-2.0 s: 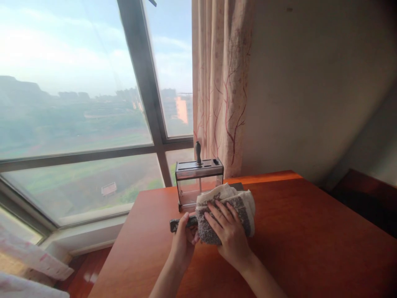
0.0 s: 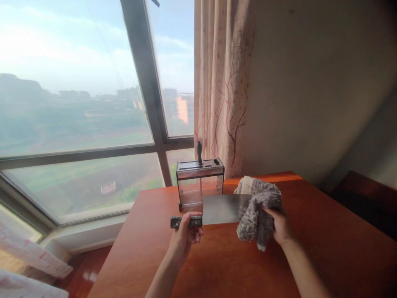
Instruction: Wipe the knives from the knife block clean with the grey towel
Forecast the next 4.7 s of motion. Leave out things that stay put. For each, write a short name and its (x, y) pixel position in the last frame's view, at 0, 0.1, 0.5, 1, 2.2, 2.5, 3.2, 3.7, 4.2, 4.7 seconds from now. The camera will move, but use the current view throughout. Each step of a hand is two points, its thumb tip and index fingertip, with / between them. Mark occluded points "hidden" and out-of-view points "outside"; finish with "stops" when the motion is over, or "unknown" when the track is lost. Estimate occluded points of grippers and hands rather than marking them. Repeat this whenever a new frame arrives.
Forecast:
steel cleaver with black handle: (217, 210) (218, 212) (222, 224) (214, 232) (217, 231) (216, 229) (212, 212) (211, 200) (219, 197) (223, 195)
grey fluffy towel: (259, 211) (261, 209) (255, 216) hidden (243, 233) (241, 229) (265, 229) (239, 217) (232, 213) (223, 213)
left hand: (191, 213)/(201, 216) (192, 214)/(201, 217) (196, 217)/(206, 223) (200, 220)/(209, 226) (199, 217)/(207, 226) (198, 217)/(206, 225) (183, 211)/(193, 214) (188, 214)/(197, 212) (199, 217)/(206, 215) (201, 219)/(207, 212)
right hand: (262, 206)/(259, 201) (262, 205)/(261, 198) (256, 215)/(239, 206) unknown

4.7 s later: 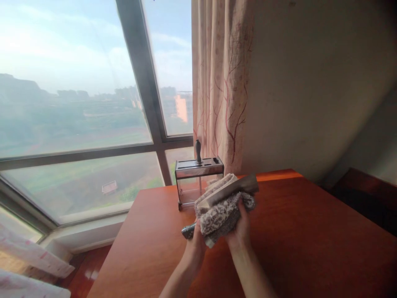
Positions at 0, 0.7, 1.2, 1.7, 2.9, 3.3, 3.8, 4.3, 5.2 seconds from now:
steel cleaver with black handle: (222, 194) (216, 199) (225, 197) (210, 202) (193, 216) (194, 216) (205, 213) (205, 213) (197, 215)
grey fluffy towel: (222, 212) (210, 219) (217, 213) (198, 219) (161, 217) (158, 216) (166, 221) (160, 227) (155, 219)
left hand: (200, 218)/(206, 211) (190, 214)/(196, 207) (185, 214)/(197, 211) (205, 226)/(206, 211) (158, 212)/(157, 203) (159, 211)/(156, 205) (169, 219)/(169, 213) (155, 219)/(152, 210) (153, 213)/(154, 206)
right hand: (239, 198)/(224, 191) (233, 225)/(232, 210) (241, 210)/(243, 199) (224, 219)/(222, 206) (214, 229)/(214, 255) (219, 223)/(222, 249) (235, 214)/(237, 224) (231, 212)/(235, 221) (222, 222)/(223, 236)

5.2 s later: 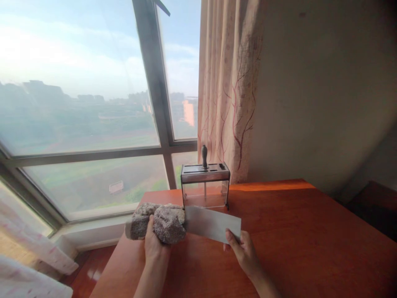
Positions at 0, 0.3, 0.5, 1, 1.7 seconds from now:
steel cleaver with black handle: (200, 222) (200, 225) (201, 227) (197, 234) (198, 231)
grey fluffy towel: (159, 223) (167, 223) (173, 225) (176, 223) (176, 219)
left hand: (157, 217)/(159, 209) (167, 215)/(170, 209) (174, 217)/(176, 209) (174, 216)/(178, 211) (177, 215)/(180, 208)
right hand: (227, 232)/(227, 247) (222, 236)/(223, 252) (217, 241)/(216, 249) (215, 247)/(208, 245) (217, 242)/(209, 237)

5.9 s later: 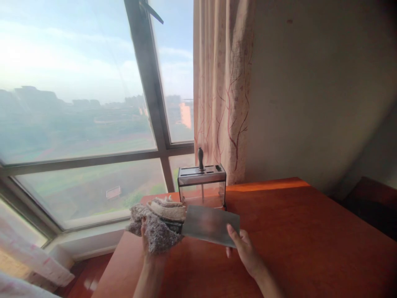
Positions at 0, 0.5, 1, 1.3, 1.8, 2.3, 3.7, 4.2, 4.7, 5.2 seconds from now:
steel cleaver with black handle: (199, 223) (199, 224) (197, 226) (194, 230) (196, 227) (196, 219) (189, 222) (191, 202) (207, 205) (209, 199)
grey fluffy towel: (159, 223) (176, 225) (167, 225) (150, 226) (165, 224) (180, 228) (174, 229) (192, 236) (206, 248) (210, 249)
left hand: (148, 223)/(170, 217) (180, 220)/(185, 213) (167, 219)/(170, 210) (144, 223)/(147, 212) (161, 222)/(166, 209) (181, 221)/(186, 217) (176, 221)/(181, 217) (194, 226)/(194, 223) (213, 242)/(211, 228) (218, 245)/(216, 237)
right hand: (228, 226)/(229, 252) (215, 240)/(212, 253) (215, 240)/(217, 266) (220, 238)/(222, 265) (216, 237)/(217, 269) (210, 242)/(205, 254) (206, 250)/(206, 276) (215, 253)/(212, 269) (199, 197)/(205, 172) (196, 171)/(197, 152)

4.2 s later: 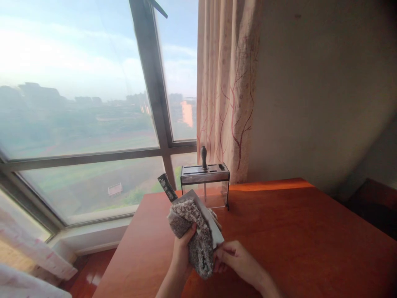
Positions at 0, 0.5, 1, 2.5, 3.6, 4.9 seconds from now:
steel cleaver with black handle: (194, 200) (210, 203) (214, 197) (189, 145) (190, 181) (192, 187)
grey fluffy towel: (195, 234) (209, 247) (213, 248) (203, 240) (202, 242) (208, 239)
honing steel with black handle: (204, 169) (204, 169) (204, 169) (204, 169) (204, 169) (205, 144)
left hand: (197, 225)/(197, 222) (217, 241)/(214, 227) (221, 244)/(219, 236) (207, 229)/(206, 223) (202, 227)/(204, 223) (207, 225)/(211, 222)
right hand: (218, 252)/(214, 268) (203, 196)/(209, 170) (200, 169)/(201, 150) (176, 116)/(175, 97) (186, 161)/(188, 145) (205, 114)/(206, 108)

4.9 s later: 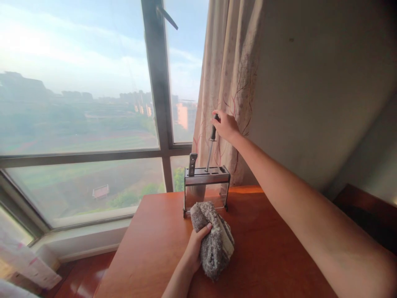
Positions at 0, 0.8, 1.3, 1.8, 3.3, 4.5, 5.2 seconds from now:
grey fluffy towel: (213, 237) (208, 235) (190, 229) (174, 222) (185, 223) (187, 234) (177, 224)
honing steel with black handle: (212, 147) (224, 166) (224, 198) (207, 228) (203, 227) (227, 220) (217, 216)
left hand: (212, 223)/(214, 221) (204, 221)/(210, 220) (169, 223)/(186, 214) (173, 219)/(173, 209) (190, 218)/(189, 214) (189, 221)/(193, 221) (179, 217)/(182, 216)
right hand: (212, 120)/(212, 114) (234, 128)/(234, 123) (256, 188)/(260, 187) (226, 218)/(225, 230) (218, 236)/(212, 228) (255, 208)/(249, 211) (242, 216)/(239, 210)

